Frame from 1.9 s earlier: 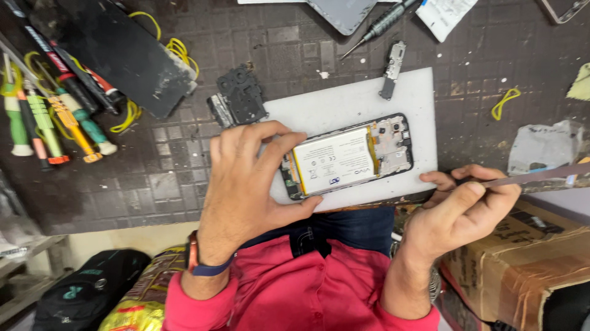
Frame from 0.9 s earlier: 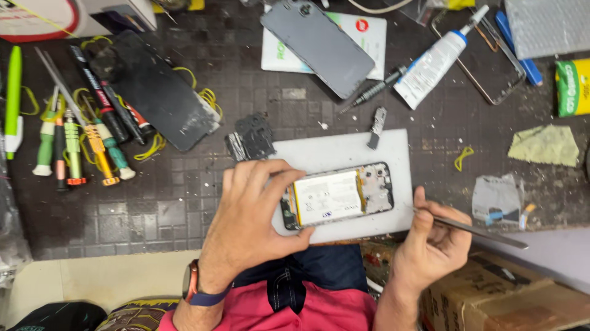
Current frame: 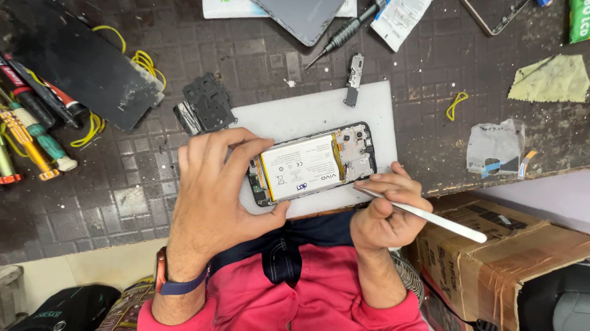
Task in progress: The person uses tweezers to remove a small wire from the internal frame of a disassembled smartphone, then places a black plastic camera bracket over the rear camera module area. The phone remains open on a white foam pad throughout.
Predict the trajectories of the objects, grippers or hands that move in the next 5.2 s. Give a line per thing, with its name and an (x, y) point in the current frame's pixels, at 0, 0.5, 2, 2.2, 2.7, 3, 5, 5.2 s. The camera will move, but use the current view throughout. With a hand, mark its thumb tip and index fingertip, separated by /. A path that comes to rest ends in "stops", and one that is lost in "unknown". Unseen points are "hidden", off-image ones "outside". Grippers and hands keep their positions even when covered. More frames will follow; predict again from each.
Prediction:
metal tweezers: (417, 212) (412, 228) (402, 222) (402, 225) (399, 224) (400, 225) (401, 213) (397, 226)
right hand: (378, 202)/(393, 192) (381, 211)/(390, 199) (374, 215)/(372, 196) (377, 221)/(375, 200) (371, 215)/(369, 199) (371, 216)/(371, 200) (361, 202)/(362, 191) (354, 206)/(359, 191)

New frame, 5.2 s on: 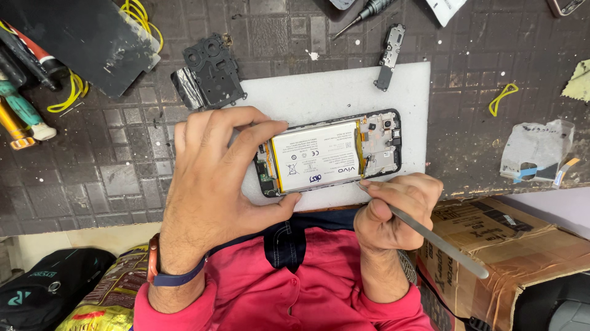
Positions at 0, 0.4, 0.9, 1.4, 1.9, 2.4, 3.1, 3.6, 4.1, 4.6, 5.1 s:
metal tweezers: (420, 229) (434, 224) (429, 223) (438, 221) (434, 225) (434, 225) (423, 243) (431, 231) (428, 230) stops
right hand: (374, 203)/(379, 185) (395, 208)/(391, 188) (385, 199)/(381, 183) (397, 205)/(393, 186) (395, 203)/(392, 186) (396, 205)/(393, 188) (411, 224)/(410, 196) (401, 213)/(404, 199) stops

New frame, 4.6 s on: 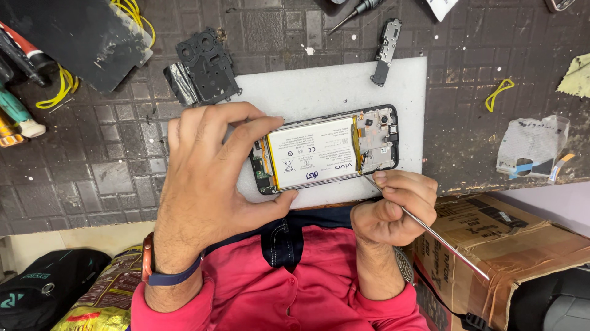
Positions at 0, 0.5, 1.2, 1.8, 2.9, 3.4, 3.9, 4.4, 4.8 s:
metal tweezers: (424, 225) (422, 227) (390, 207) (380, 199) (429, 24) (405, 46) (452, 40) (437, 139) (439, 159)
small silver and black speaker module: (386, 52) (386, 52) (386, 52) (386, 52) (386, 52) (372, 65) (393, 65) (383, 104) (404, 124)
left hand: (287, 192)/(273, 124) (287, 191)/(273, 123) (289, 195)/(275, 125) (289, 193)/(276, 125) (287, 192)/(273, 124) (283, 191)/(268, 123) (287, 194)/(266, 121) (299, 175)/(273, 138) (374, 150)/(382, 134)
right hand: (393, 204)/(395, 191) (395, 208)/(396, 194) (374, 197)/(374, 177) (385, 178)/(367, 178) (399, 79)/(426, 8) (388, 79)/(392, 41) (402, 68)/(426, 39) (400, 95)/(418, 86) (395, 142)/(416, 108)

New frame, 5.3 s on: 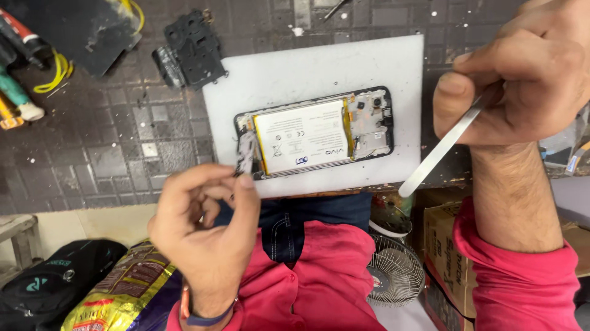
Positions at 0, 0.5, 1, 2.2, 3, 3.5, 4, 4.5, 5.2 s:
metal tweezers: (464, 124) (457, 117) (462, 117) (466, 115) (471, 112) (473, 111) (474, 108) (477, 106) (480, 107)
small silver and black speaker module: (246, 154) (253, 143) (252, 149) (250, 148) (250, 148) (249, 148) (247, 147) (251, 149) (253, 150)
left hand: (249, 172)/(226, 164) (250, 160)/(233, 154) (266, 166)/(239, 145) (262, 152)/(244, 175) (264, 151)/(239, 125) (260, 138)/(238, 134) (255, 125)/(233, 131) (252, 139)/(244, 115) (259, 140)/(239, 112)
right hand: (439, 74)/(475, 51) (446, 59)/(469, 45) (449, 58)/(472, 46) (459, 54)/(478, 44) (460, 53)/(479, 42) (464, 49)/(480, 39) (467, 46)/(480, 39) (471, 41)/(481, 35) (475, 39)/(480, 35)

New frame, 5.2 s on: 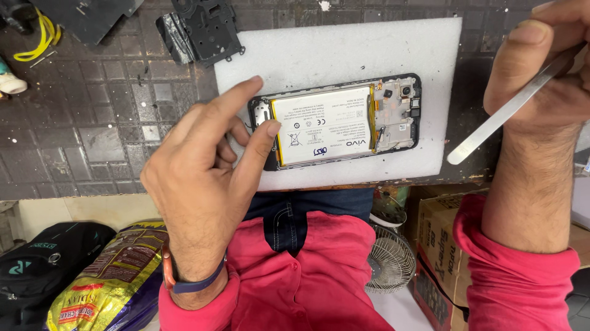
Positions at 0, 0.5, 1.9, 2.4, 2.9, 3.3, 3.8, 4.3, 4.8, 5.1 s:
metal tweezers: (516, 99) (517, 99) (527, 98) (526, 97) (531, 94) (527, 89) (537, 69) hidden hidden hidden
left hand: (272, 123)/(252, 89) (269, 124)/(254, 96) (270, 156)/(260, 116) (269, 160)/(249, 110) (242, 152)/(231, 124) (264, 158)/(259, 123) (264, 159)/(262, 121) (262, 155)/(261, 122) (205, 132)/(179, 108) (174, 97)/(131, 29)
right hand: (523, 20)/(528, 16) (528, 24)/(527, 23) (541, 21)/(531, 37) (539, 26)/(539, 16) (542, 15)/(539, 15) (541, 17)/(538, 14) outside (582, 3)/(567, 26) outside/(549, 25) outside/(549, 12)

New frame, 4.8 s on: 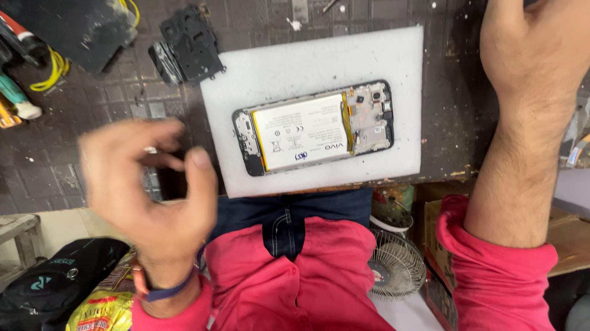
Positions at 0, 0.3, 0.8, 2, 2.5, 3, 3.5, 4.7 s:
black plastic camera bracket: (190, 46) (190, 46) (181, 33) (316, 59) (311, 59) (301, 35) (333, 117) (363, 117)
left hand: (192, 148)/(167, 128) (166, 119)/(125, 65) (137, 99)/(117, 76) (316, 63)/(348, 14) (317, 53)/(328, 29) (322, 33)/(332, 26) (330, 143)/(330, 119) (352, 136)/(366, 80)
right hand: outside/(511, 29) outside/(507, 18) (505, 2)/(504, 20) outside/(515, 28) outside/(521, 20) outside/(519, 8) (521, 0)/(515, 25) (525, 8)/(523, 33)

